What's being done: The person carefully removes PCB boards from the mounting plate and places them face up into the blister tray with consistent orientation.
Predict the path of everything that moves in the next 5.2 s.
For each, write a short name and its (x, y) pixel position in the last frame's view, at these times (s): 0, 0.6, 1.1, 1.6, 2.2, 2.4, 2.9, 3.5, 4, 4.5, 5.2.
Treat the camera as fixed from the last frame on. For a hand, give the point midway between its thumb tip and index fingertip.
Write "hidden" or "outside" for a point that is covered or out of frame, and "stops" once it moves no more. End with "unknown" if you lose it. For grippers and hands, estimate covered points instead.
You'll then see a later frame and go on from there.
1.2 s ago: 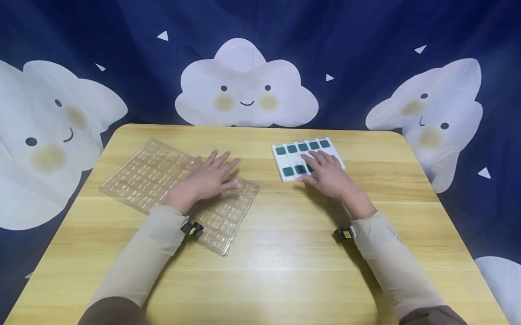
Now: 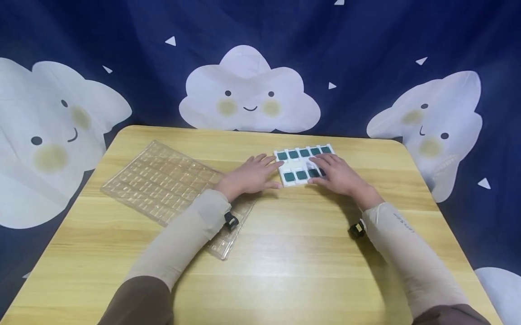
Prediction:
white mounting plate: (309, 165) (309, 165) (309, 165) (309, 165) (309, 165) (308, 167) (307, 172) (306, 178) (306, 187) (305, 197) (307, 203)
small green PCB board: (282, 156) (282, 156) (282, 156) (282, 156) (282, 156) (282, 156) (282, 160) (280, 166) (279, 174) (277, 183) (278, 188)
small green PCB board: (289, 177) (289, 177) hidden hidden hidden hidden hidden hidden hidden hidden (281, 216)
left hand: (282, 174) (294, 176) (300, 179) (300, 176) (299, 176) (298, 177) (296, 182) (294, 190) (293, 199) (290, 211) (276, 217)
right hand: (310, 171) (310, 171) (310, 171) (310, 171) (309, 172) (308, 173) (307, 178) (305, 187) (306, 197) (310, 209) (313, 216)

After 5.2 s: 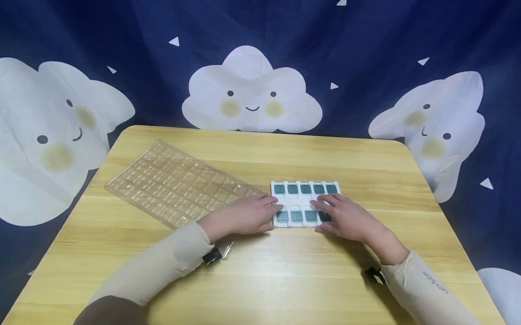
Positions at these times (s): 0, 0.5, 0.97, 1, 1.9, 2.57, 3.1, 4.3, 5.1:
clear plastic blister tray: (183, 195) (183, 195) (183, 195) (183, 195) (179, 192) (180, 193) hidden (191, 189) (197, 187)
left hand: (277, 218) (250, 211) (228, 216) (227, 217) (230, 207) (206, 210) unknown
right hand: (314, 217) (311, 215) (311, 216) (311, 216) (310, 214) (288, 207) (260, 211) (245, 216) (266, 208)

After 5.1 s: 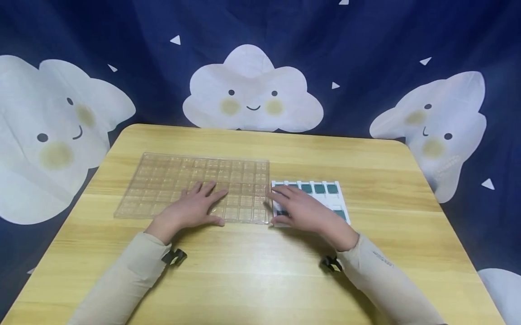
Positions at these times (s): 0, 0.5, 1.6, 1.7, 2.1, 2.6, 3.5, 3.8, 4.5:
white mounting plate: (309, 203) (309, 203) (305, 201) (304, 200) (299, 198) (293, 195) stops
clear plastic blister tray: (198, 187) (190, 184) (184, 183) stops
small green PCB board: (280, 188) (280, 188) (276, 186) (275, 185) (271, 183) (266, 181) stops
small green PCB board: (282, 214) (282, 214) (277, 213) (277, 212) (271, 210) (265, 207) stops
left hand: (224, 206) (217, 202) (217, 201) (216, 201) (224, 199) (252, 202) (265, 206) (263, 207) (262, 209)
right hand: (267, 208) (293, 213) stops

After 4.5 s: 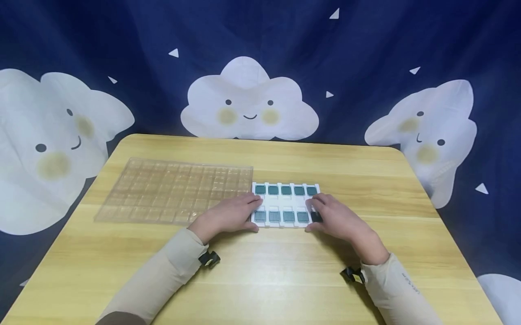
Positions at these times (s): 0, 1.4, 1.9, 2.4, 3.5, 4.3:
small green PCB board: (260, 190) (260, 190) (260, 190) (260, 189) (260, 188) (249, 174)
left hand: (259, 216) (266, 195) (262, 192) (261, 192) (261, 188) (250, 175)

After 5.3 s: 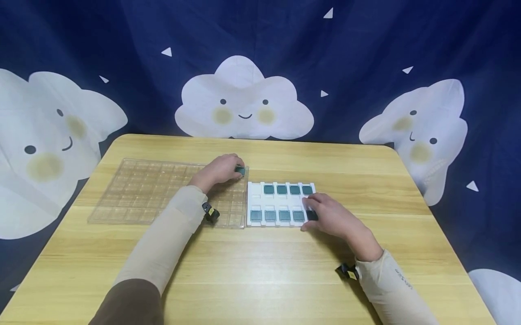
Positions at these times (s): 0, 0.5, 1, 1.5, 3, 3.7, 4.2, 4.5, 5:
left hand: (241, 171) (241, 172) (240, 172) (245, 176) (259, 204) (262, 213) (262, 216) (261, 217) (257, 219)

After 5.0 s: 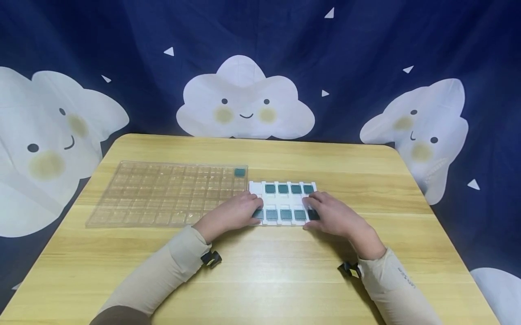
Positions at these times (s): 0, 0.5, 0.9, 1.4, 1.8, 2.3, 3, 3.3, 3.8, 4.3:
small green PCB board: (258, 214) (258, 214) (256, 210) (252, 202) (247, 192) (239, 180) (235, 171) (234, 169) (231, 166) (227, 168)
left hand: (259, 218) (259, 218) (259, 212) (255, 204) (249, 193) (242, 182) (236, 173) (235, 171) (231, 167) (228, 169)

